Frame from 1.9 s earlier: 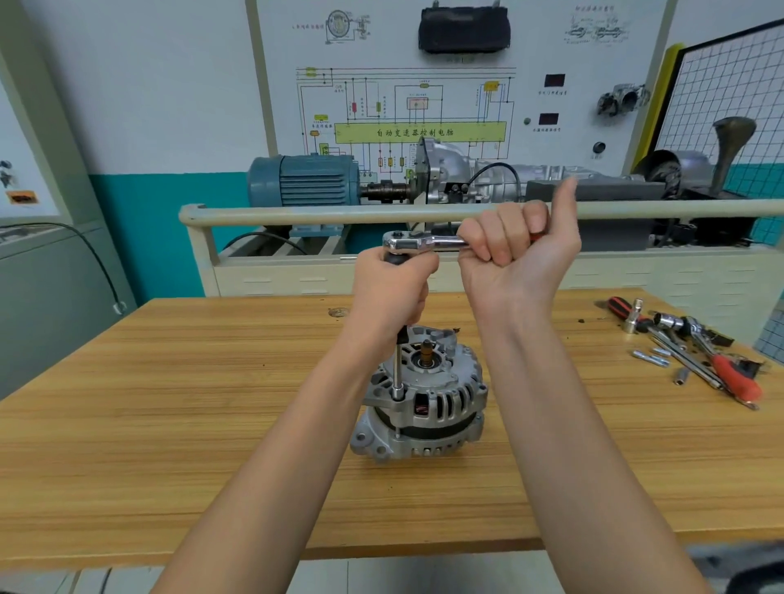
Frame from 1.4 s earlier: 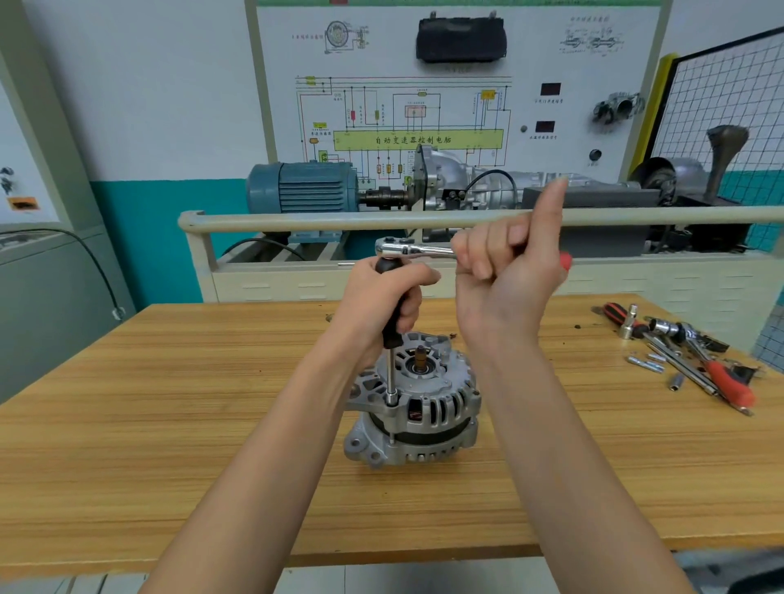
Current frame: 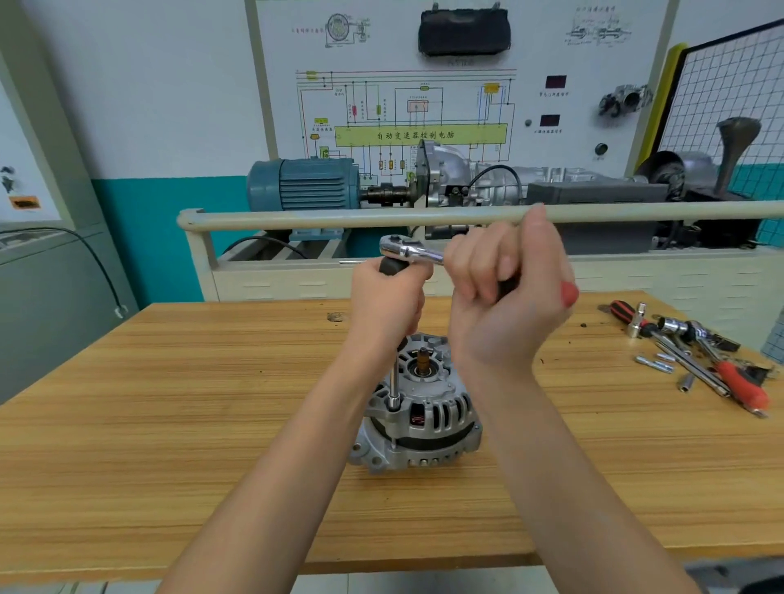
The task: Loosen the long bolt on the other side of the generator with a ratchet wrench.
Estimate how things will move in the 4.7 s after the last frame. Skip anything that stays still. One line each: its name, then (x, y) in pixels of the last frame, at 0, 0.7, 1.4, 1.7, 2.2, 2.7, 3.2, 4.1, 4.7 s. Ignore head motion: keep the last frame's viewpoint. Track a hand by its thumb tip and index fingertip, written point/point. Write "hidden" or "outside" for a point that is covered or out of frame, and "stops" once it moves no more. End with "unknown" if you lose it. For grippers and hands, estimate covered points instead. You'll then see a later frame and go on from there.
red-handled ratchet wrench: (443, 260) (449, 249) (452, 247) (449, 258) (454, 248) (434, 258) (450, 248) (450, 248) (444, 250)
left hand: (422, 276)/(408, 288) (433, 271)/(398, 290) (453, 281)/(407, 293) (428, 275)/(406, 282) (446, 285)/(410, 302) (427, 282)/(406, 293) (447, 278)/(399, 296) (442, 277)/(395, 294) (439, 281)/(402, 298)
right hand: (510, 210)/(504, 271) (508, 199)/(526, 247) (499, 202)/(518, 240) (520, 208)/(517, 268) (506, 201)/(526, 243) (496, 223)/(491, 273) (513, 200)/(529, 245) stops

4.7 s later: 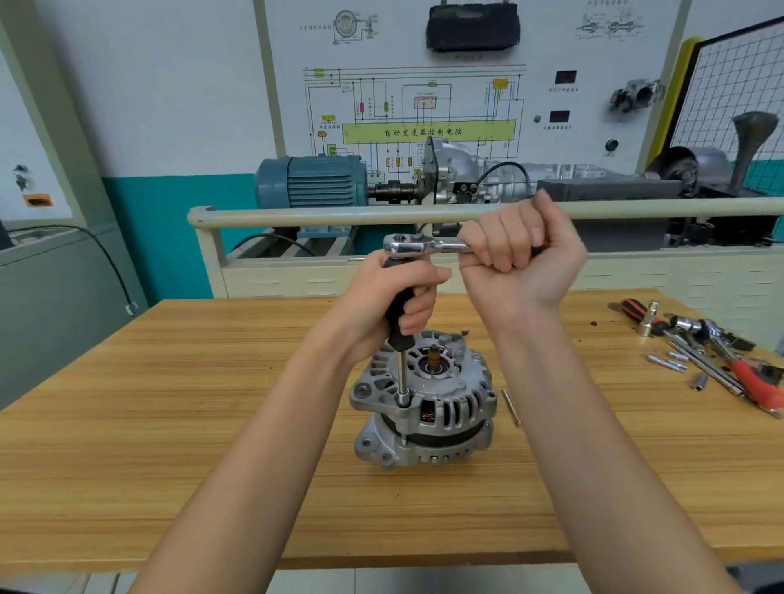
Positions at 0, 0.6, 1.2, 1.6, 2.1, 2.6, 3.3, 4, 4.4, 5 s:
red-handled ratchet wrench: (458, 246) (433, 256) (464, 244) (450, 250) (462, 245) (461, 245) (439, 256) (435, 255) (464, 243) (441, 253)
left hand: (453, 278)/(416, 294) (425, 276)/(414, 284) (445, 273)/(415, 286) (438, 275)/(412, 283) (439, 272)/(413, 279) (448, 280)/(422, 294) (443, 277)/(419, 292) (435, 276)/(428, 296) (459, 281)/(418, 291) (440, 279)/(416, 287)
right hand: (524, 192)/(540, 243) (483, 236)/(460, 296) (530, 198)/(543, 247) (514, 201)/(513, 268) (526, 195)/(535, 248) (529, 196)/(543, 250) (500, 216)/(498, 288) (487, 229)/(491, 297) (528, 201)/(543, 244) (498, 222)/(512, 285)

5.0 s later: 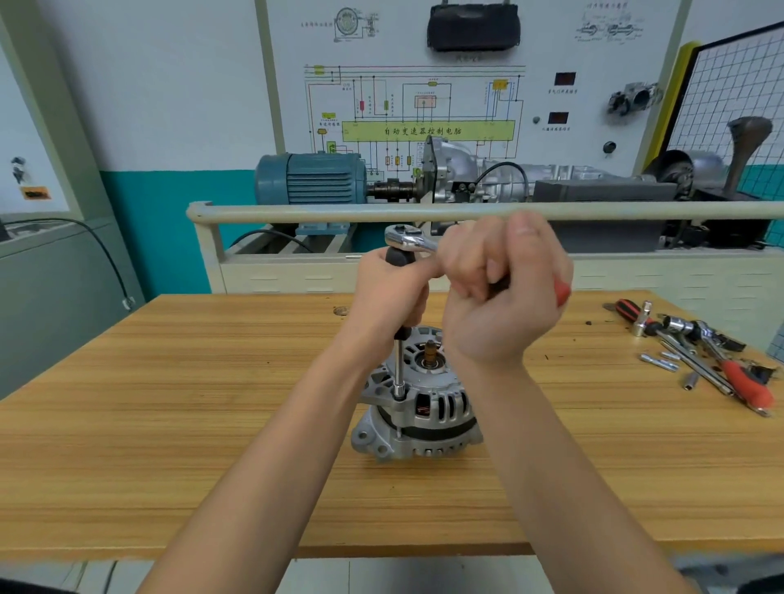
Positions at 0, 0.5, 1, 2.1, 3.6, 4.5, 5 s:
red-handled ratchet wrench: (437, 247) (458, 240) (456, 240) (458, 235) (450, 238) (456, 235) (450, 244)
left hand: (436, 275)/(413, 282) (440, 264)/(412, 274) (447, 272)/(411, 285) (453, 272)/(412, 286) (443, 273)/(411, 283) (448, 269)/(415, 285) (432, 266)/(410, 273)
right hand: (493, 218)/(505, 279) (522, 196)/(535, 243) (522, 182)/(535, 237) (511, 195)/(529, 233) (517, 187)/(527, 247) (521, 181)/(534, 235) (512, 198)/(521, 256)

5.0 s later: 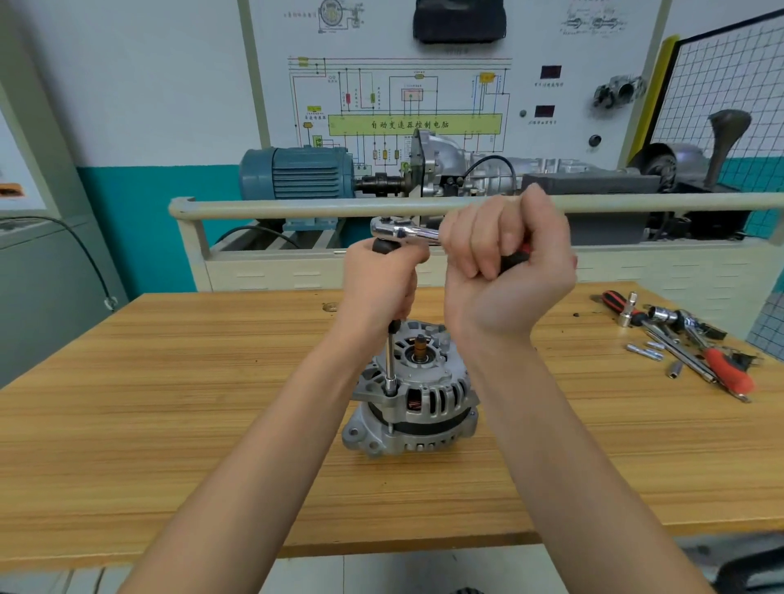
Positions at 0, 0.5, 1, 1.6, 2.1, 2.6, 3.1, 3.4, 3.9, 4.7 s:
red-handled ratchet wrench: (439, 236) (449, 227) (431, 237) (453, 233) (448, 226) (430, 234) (450, 226) (436, 235) (451, 228) (448, 221)
left hand: (421, 260)/(399, 267) (449, 267)/(412, 282) (416, 265)/(400, 271) (435, 266)/(401, 285) (437, 269)/(410, 282) (420, 260)/(404, 261) (445, 267)/(407, 279) (423, 260)/(402, 265) (446, 273)/(406, 283) (440, 265)/(409, 275)
right hand: (501, 189)/(510, 248) (506, 187)/(524, 226) (480, 211)/(494, 267) (519, 188)/(531, 240) (512, 174)/(528, 224) (489, 197)/(491, 255) (503, 188)/(520, 222) (500, 190)/(505, 248) (510, 185)/(527, 223) (525, 164)/(526, 216)

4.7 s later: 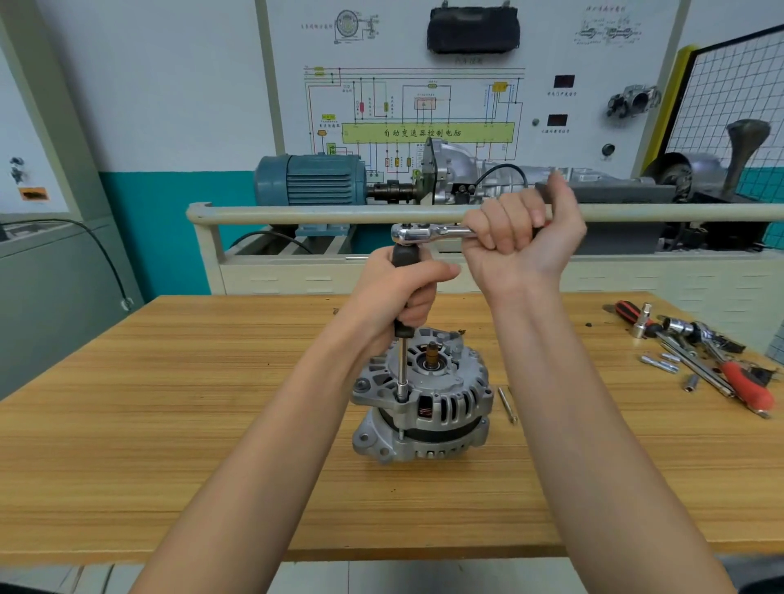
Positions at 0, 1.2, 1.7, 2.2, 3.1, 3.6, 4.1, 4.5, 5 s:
red-handled ratchet wrench: (463, 230) (466, 241) (459, 233) (451, 239) (450, 244) (464, 234) (463, 240) (467, 236) (462, 241)
left hand: (454, 273)/(424, 283) (444, 264)/(418, 272) (452, 266)/(424, 282) (433, 264)/(412, 272) (434, 272)/(420, 280) (458, 267)/(416, 282) (444, 269)/(417, 276) (453, 268)/(415, 285) (446, 267)/(417, 280)
right hand: (541, 175)/(541, 226) (542, 190)/(528, 235) (571, 161)/(534, 232) (534, 179)/(510, 246) (513, 216)/(490, 280) (522, 190)/(538, 222) (534, 190)/(530, 245) (533, 195)/(543, 231) (532, 190)/(528, 245)

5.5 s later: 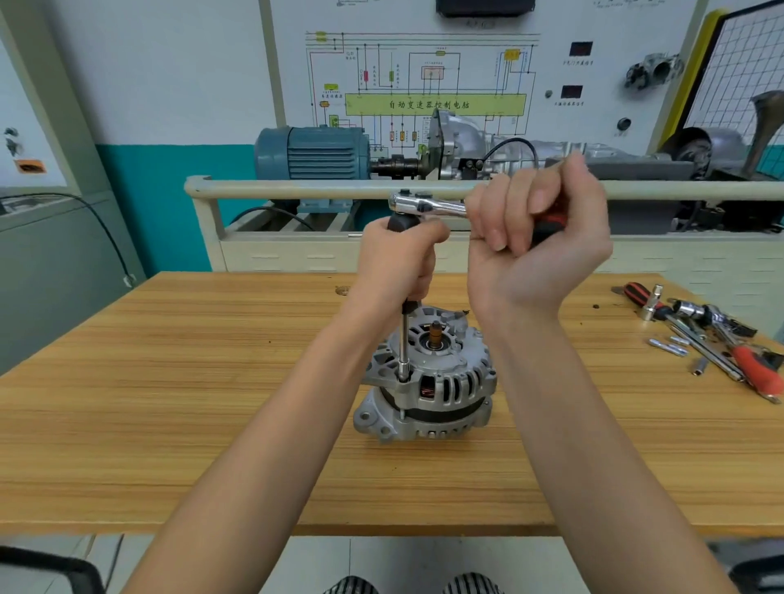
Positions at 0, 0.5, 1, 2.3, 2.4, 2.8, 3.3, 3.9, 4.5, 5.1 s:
red-handled ratchet wrench: (463, 211) (469, 205) (455, 215) (465, 203) (466, 203) (439, 213) (466, 202) (468, 204) (453, 215) (470, 210)
left hand: (441, 239)/(413, 248) (461, 245)/(427, 257) (432, 237)/(415, 246) (457, 244)/(416, 258) (461, 243)/(412, 259) (434, 237)/(418, 247) (456, 237)/(416, 253) (452, 239)/(423, 256) (436, 244)/(419, 255) (442, 241)/(410, 254)
right hand: (542, 155)/(532, 215) (536, 157)/(547, 192) (528, 174)/(514, 219) (530, 153)/(544, 189) (523, 158)/(541, 190) (500, 167)/(474, 212) (533, 156)/(546, 189) (541, 147)/(551, 187) (527, 166)/(525, 207) (546, 154)/(551, 215)

